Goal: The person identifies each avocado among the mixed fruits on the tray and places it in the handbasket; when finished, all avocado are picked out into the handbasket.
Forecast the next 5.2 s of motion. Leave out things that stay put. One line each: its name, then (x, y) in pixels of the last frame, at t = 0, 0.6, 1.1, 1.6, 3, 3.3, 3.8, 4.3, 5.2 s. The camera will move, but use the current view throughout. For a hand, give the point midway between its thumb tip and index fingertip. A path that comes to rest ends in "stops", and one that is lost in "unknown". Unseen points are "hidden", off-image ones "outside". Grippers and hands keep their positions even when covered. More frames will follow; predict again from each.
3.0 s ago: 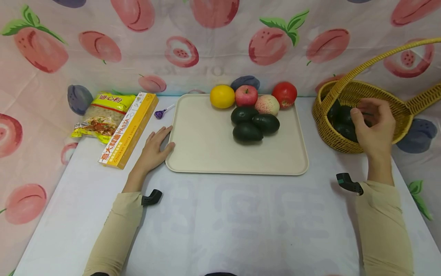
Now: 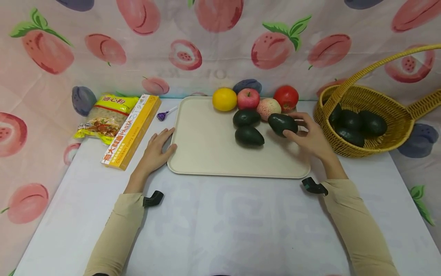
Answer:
dark green avocado: (283, 125) (308, 116) (331, 115) (355, 114) (362, 99) (359, 99) (353, 100) (350, 100) (348, 102)
right hand: (287, 124) (312, 115) (337, 114) (362, 112) (367, 95) (361, 94) (354, 94) (354, 96) (359, 93)

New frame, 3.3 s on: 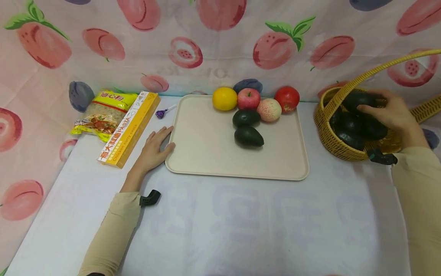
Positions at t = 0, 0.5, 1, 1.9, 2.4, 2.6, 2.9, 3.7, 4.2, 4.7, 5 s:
dark green avocado: (361, 102) (355, 103) (352, 102) stops
right hand: (363, 97) (356, 97) (356, 99) (361, 96) (362, 99) (360, 102) (358, 106) (319, 125) (296, 131) (273, 135) (262, 135)

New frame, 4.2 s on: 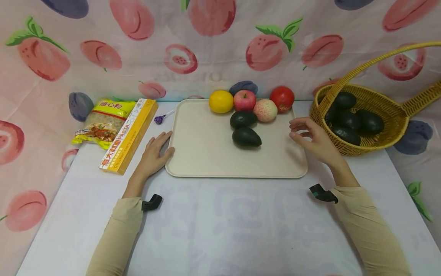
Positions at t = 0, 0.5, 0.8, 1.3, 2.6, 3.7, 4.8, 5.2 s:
dark green avocado: (247, 138) (247, 138) (247, 138) (246, 138) (304, 124) (356, 124) (382, 132) (370, 134)
right hand: (291, 130) (269, 134) (258, 135) (251, 137) (313, 123) (368, 118) (384, 124) (370, 132)

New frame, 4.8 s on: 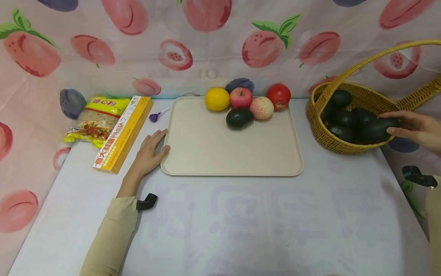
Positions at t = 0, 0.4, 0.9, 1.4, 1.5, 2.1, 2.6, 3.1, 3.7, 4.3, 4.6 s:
dark green avocado: (378, 130) (366, 133) stops
right hand: (379, 122) (365, 130) (372, 129) (375, 128) (375, 127) (365, 125) (351, 129) (326, 134) (289, 130) (263, 123) (250, 123)

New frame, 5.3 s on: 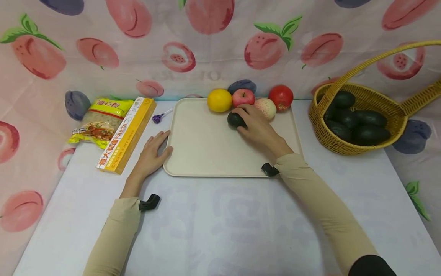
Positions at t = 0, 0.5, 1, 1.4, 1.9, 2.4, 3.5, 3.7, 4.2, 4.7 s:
dark green avocado: (239, 120) (240, 121) (252, 118) (272, 115) (306, 112) (336, 112) (376, 103) (378, 99) (371, 99) (370, 108)
right hand: (236, 120) (238, 120) (250, 117) (270, 113) (306, 109) (337, 107) (379, 97) (380, 93) (371, 95) (369, 103)

